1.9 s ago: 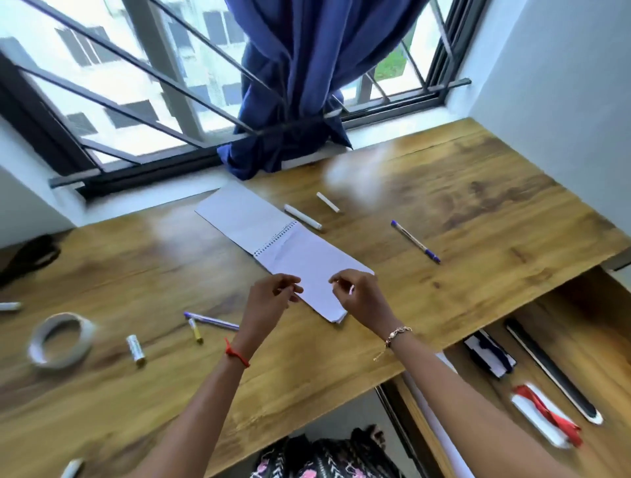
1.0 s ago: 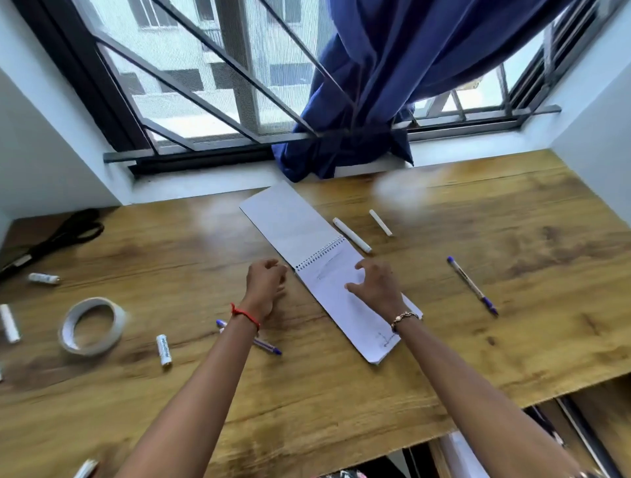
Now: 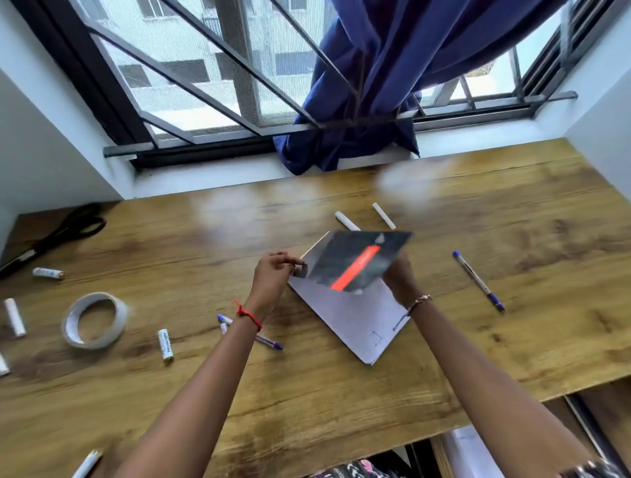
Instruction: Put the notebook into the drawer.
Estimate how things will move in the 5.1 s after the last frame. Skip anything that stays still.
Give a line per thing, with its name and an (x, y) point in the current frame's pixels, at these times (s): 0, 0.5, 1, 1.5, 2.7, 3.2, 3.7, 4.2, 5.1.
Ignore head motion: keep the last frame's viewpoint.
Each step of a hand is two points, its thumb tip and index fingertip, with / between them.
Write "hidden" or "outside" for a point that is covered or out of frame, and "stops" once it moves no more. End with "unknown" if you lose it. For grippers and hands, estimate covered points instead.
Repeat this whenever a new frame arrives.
black spiral notebook: (350, 291) (349, 298) (346, 301) (350, 312) (537, 399) outside outside outside outside
left hand: (290, 269)/(303, 262) (304, 291)/(278, 277) (315, 304)/(313, 307) (316, 308)/(308, 301) (480, 378)/(477, 358) (630, 460)/outside outside (629, 423)/(612, 388) outside
right hand: (380, 262)/(371, 257) (382, 286)/(384, 280) (368, 295)/(376, 283) (365, 313)/(380, 295) (584, 459)/(571, 425) outside outside outside outside

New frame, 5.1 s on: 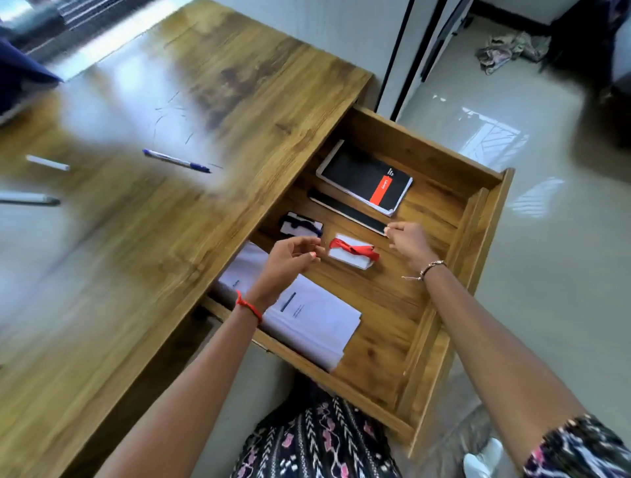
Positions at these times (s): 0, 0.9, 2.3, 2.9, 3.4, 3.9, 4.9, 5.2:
wooden drawer with papers: (355, 266) (355, 266) (322, 221) (305, 214) (302, 215) (294, 208) (297, 201) (289, 198)
left hand: (313, 256)/(321, 244) (429, 391)/(407, 363) (330, 361)/(330, 304) (282, 321)/(288, 269) (256, 311)/(260, 252) (240, 299)/(221, 247) (231, 294)/(217, 242) (242, 307)/(222, 256)
right hand: (387, 231)/(387, 236) (440, 352)/(421, 348) (358, 288)/(342, 266) (319, 255)/(283, 209) (303, 249)/(266, 198) (282, 232)/(265, 202) (284, 224)/(262, 206) (276, 223)/(257, 208)

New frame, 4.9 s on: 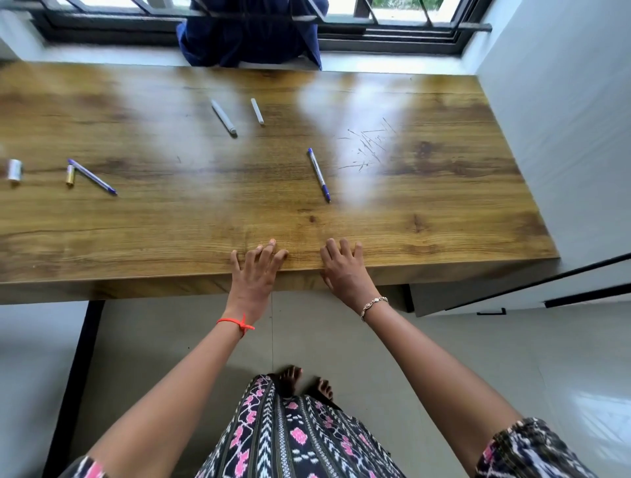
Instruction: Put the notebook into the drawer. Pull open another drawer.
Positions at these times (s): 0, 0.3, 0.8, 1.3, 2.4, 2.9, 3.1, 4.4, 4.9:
wooden drawer with papers: (380, 276) (373, 265) stops
plain wooden drawer: (108, 289) (108, 289) (108, 289) (108, 289) hidden (85, 301) (90, 298) (79, 320) (25, 332)
left hand: (247, 292)/(277, 251) (242, 308)/(269, 264) (166, 348)/(185, 307) (28, 344)/(43, 322) outside/(26, 293) outside/(1, 290) outside outside (42, 395)/(31, 360)
right hand: (334, 288)/(333, 260) (326, 283)/(327, 258) (238, 301)/(236, 280) (115, 317)/(117, 326) (132, 302)/(119, 297) (128, 299)/(114, 293) (126, 298)/(115, 293) (92, 369)/(78, 370) (95, 392)/(99, 371)

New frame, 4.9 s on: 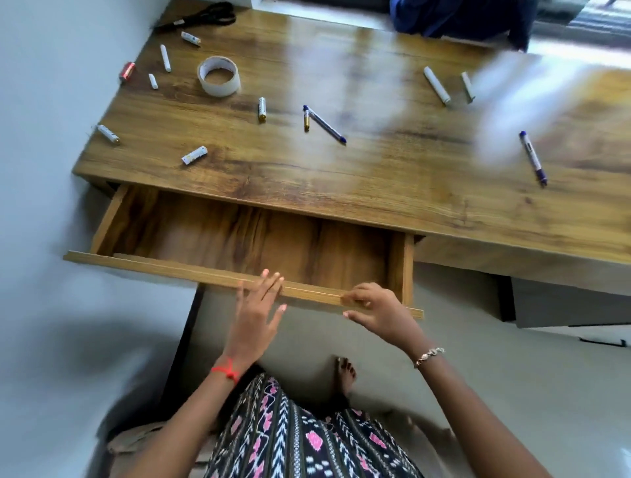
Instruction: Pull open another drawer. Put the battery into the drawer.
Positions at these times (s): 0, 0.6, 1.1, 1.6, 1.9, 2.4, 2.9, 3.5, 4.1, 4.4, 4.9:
plain wooden drawer: (251, 251) (259, 260) (252, 285) (252, 287) (255, 286) (256, 291) stops
white battery: (194, 155) (194, 155) (194, 155) (194, 155) (194, 155) (194, 155) (194, 155) (194, 155) (196, 155) (174, 146) (154, 137)
left hand: (281, 307)/(280, 275) (277, 325)/(281, 306) (228, 370)/(239, 347) (227, 371)/(238, 345) (233, 370)/(240, 339) (231, 380)/(238, 347) (231, 390)/(236, 359) (180, 158)/(184, 152) (183, 147)/(181, 136) (175, 126)/(182, 128) (159, 123)/(160, 118)
right hand: (345, 313)/(341, 297) (357, 335)/(351, 319) (284, 361)/(290, 360) (279, 364)/(286, 358) (279, 367)/(285, 361) (279, 382)/(289, 376) (272, 374)/(277, 365) (220, 167)/(219, 166) (190, 152)/(192, 150) (168, 136)/(174, 131) (248, 117)/(256, 112)

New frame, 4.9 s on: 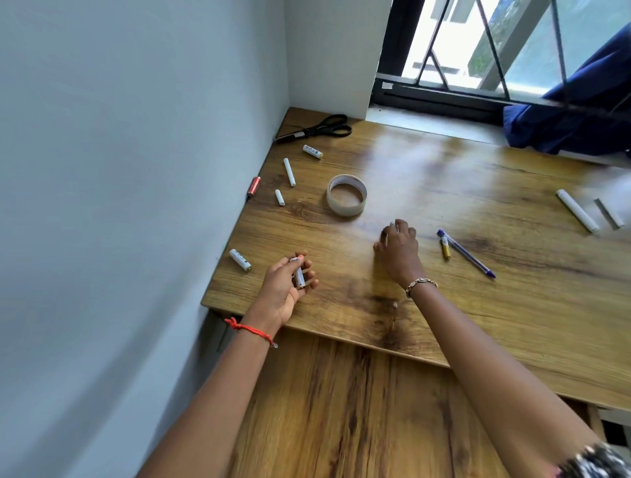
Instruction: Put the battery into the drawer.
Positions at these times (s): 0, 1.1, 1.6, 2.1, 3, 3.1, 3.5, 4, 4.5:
white battery: (298, 274) (230, 287) (254, 261) (255, 223) (257, 223) (255, 223) (242, 236) (246, 234) (268, 314)
white battery: hidden (243, 283) (266, 262) hidden hidden hidden hidden hidden (278, 304)
white battery: (241, 260) (237, 256) (254, 243) (262, 224) (265, 222) (263, 223) (253, 235) (256, 232) (278, 301)
white battery: (313, 152) (313, 152) (313, 152) (313, 152) (300, 151) (297, 151) (296, 179) (295, 227) (294, 296)
red battery: (253, 186) (253, 186) (253, 186) (253, 186) (253, 186) (253, 186) (253, 186) (255, 176) (299, 289)
left hand: (304, 259)/(308, 255) (231, 273)/(234, 261) (252, 237)/(259, 236) (258, 214)/(265, 212) (262, 213)/(268, 208) (259, 214)/(265, 209) (248, 226)/(252, 220) (252, 222)/(256, 218) (273, 290)/(280, 282)
right hand: (381, 242)/(386, 234) (243, 260)/(246, 250) (255, 248)/(258, 248) (298, 188)/(297, 196) (303, 154)/(302, 150) (296, 151)/(296, 151) (256, 189)/(261, 184) (248, 185)/(258, 184) (290, 289)/(279, 275)

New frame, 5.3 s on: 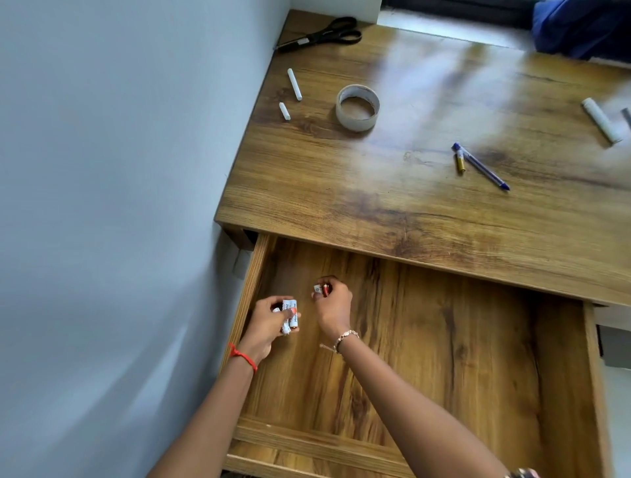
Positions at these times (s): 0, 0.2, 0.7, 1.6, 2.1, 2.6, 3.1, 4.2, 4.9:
white battery: (282, 321) (283, 319) (284, 315) (292, 321) (287, 308) (288, 291) (294, 290) hidden (299, 283)
white battery: (287, 313) (288, 311) (289, 311) (297, 310) (297, 297) (300, 290) stops
white battery: (294, 313) (294, 312) (296, 311) (306, 309) (328, 295) (329, 296) (322, 298) (330, 298) (343, 295)
left hand: (294, 312)/(294, 300) (296, 309)/(297, 297) (297, 309)/(296, 297) (302, 305)/(302, 290) (301, 304)/(297, 285) (299, 297)/(301, 276) (296, 304)/(302, 275) (296, 273)/(307, 259) (344, 208)/(320, 170)
right hand: (318, 293)/(316, 284) (315, 288)/(316, 281) (334, 295)/(330, 283) (300, 325)/(302, 294) (323, 306)/(324, 277) (321, 307)/(322, 275) (310, 306)/(309, 278) (326, 287)/(325, 274) (372, 141)/(377, 127)

